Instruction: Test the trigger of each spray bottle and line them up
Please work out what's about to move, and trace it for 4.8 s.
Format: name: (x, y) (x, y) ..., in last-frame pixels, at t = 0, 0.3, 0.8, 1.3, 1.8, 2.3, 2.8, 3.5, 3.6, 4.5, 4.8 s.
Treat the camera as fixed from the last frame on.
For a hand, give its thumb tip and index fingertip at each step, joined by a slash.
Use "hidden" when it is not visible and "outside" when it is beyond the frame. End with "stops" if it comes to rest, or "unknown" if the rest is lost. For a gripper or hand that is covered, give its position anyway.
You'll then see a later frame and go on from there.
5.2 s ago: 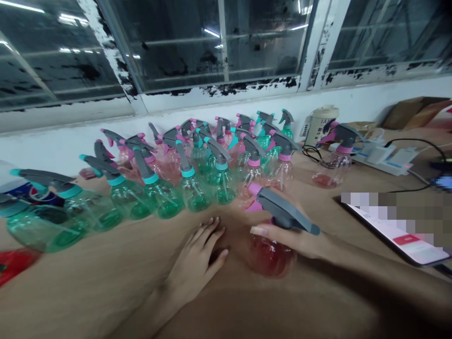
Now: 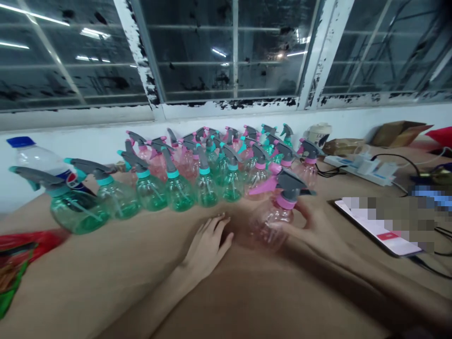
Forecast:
pink spray bottle with grey head: (278, 213) (246, 231) (237, 230) (231, 220) (236, 210) (249, 199) (244, 202) (239, 206) stops
right hand: (266, 226)/(268, 207) (243, 247)/(246, 216) (238, 227)/(228, 199) (232, 212)/(224, 206) (229, 218)/(224, 208) (226, 216)/(231, 213) (230, 215)/(224, 207) (230, 209)/(232, 204) (231, 208)/(235, 206) (234, 211)/(232, 209) (234, 210)/(234, 208)

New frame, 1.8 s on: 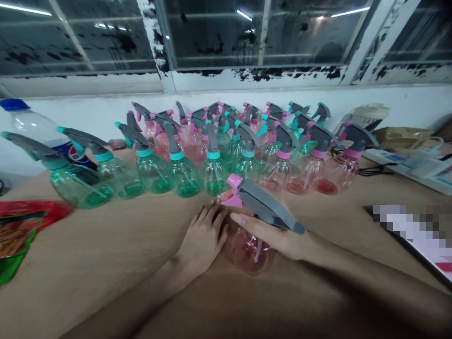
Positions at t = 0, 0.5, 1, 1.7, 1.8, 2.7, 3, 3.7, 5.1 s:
pink spray bottle with grey head: (253, 232) (259, 230) (259, 230) (258, 226) (258, 225) (260, 227) stops
right hand: (236, 221)/(232, 207) (233, 219)/(241, 215) (238, 218)/(232, 206) (240, 210)/(242, 203) (241, 208)/(247, 205) (244, 212)/(241, 208) (245, 211)/(245, 206) (243, 205)/(247, 210) (243, 208)/(241, 207)

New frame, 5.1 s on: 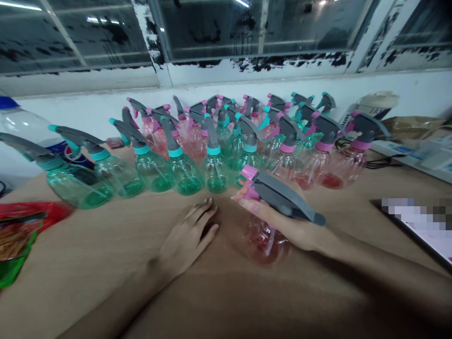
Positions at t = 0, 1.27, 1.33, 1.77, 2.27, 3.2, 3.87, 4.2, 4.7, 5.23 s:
pink spray bottle with grey head: (269, 224) (267, 222) (268, 223) (291, 223) (318, 224) (413, 146) (396, 156) stops
green spray bottle with grey head: (68, 176) (68, 176) (68, 176) (68, 176) (68, 176) (68, 176) (68, 176) (68, 176) (62, 192) (116, 261)
left hand: (216, 225)/(219, 210) (216, 225)/(219, 211) (215, 225)/(219, 211) (215, 225)/(218, 209) (214, 223)/(216, 209) (204, 217)/(212, 201) (131, 222)/(136, 215) (61, 207)/(26, 199) (84, 199)/(57, 191) (136, 281)/(107, 253)

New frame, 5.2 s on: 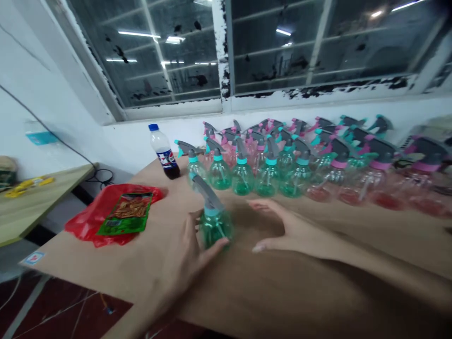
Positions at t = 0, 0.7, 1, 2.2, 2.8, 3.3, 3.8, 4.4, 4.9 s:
green spray bottle with grey head: (215, 219) (352, 223) (356, 219) (357, 212) (356, 209) (360, 210) (358, 209) (358, 209) (363, 210)
left hand: (222, 238)/(205, 216) (368, 266)/(330, 211) (294, 219)/(291, 201) (284, 219)/(282, 206) stops
right hand: (256, 250)/(250, 203) (338, 201)/(331, 184) (337, 204)/(321, 188) (332, 200)/(321, 198) (334, 198)/(323, 188) (338, 194)/(332, 198) (338, 195)/(323, 188) (337, 197)/(328, 191) (339, 196)/(334, 197)

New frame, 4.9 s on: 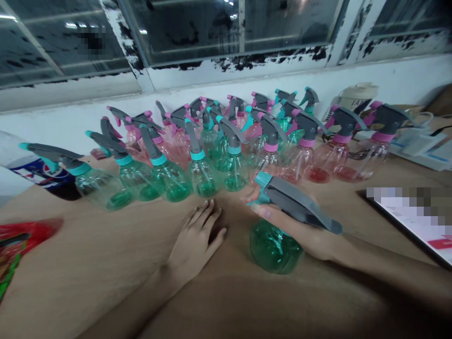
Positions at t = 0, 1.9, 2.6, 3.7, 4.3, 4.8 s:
green spray bottle with grey head: (278, 232) (278, 227) (279, 228) (154, 275) (31, 256) (36, 221)
green spray bottle with grey head: (95, 181) (95, 181) (95, 181) (95, 181) (95, 181) (96, 194)
left hand: (223, 229)/(221, 210) (223, 228)/(222, 210) (223, 229)/(221, 210) (182, 290)/(154, 245) (44, 273)/(22, 250) (43, 233)/(24, 223)
right hand: (256, 210)/(253, 209) (259, 206)/(264, 217) (257, 206)/(254, 203) (82, 280)/(104, 235) (60, 223)/(91, 193) (61, 198)/(86, 181)

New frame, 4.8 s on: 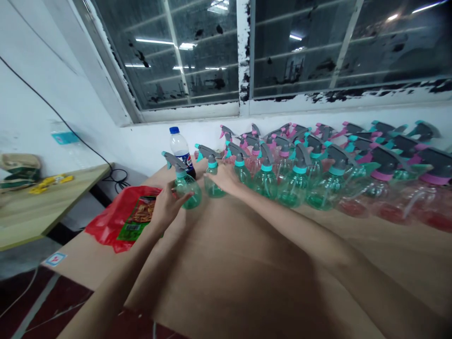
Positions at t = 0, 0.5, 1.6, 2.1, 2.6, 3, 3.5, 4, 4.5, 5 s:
green spray bottle with grey head: (185, 184) (187, 178) hidden (197, 169) stops
green spray bottle with grey head: (214, 176) (229, 205) (334, 243) (335, 245) (400, 261) (389, 244) (397, 242) (389, 241) (389, 241) (401, 243)
left hand: (190, 191)/(180, 183) (195, 187)/(179, 173) unknown
right hand: (205, 173)/(212, 166) (221, 211)/(234, 192) (342, 259)/(338, 221) (352, 260)/(338, 224) (387, 252)/(365, 224) (382, 229)/(402, 234) (381, 220)/(375, 217) (376, 222)/(369, 215) (374, 223)/(356, 203) (382, 221)/(374, 215)

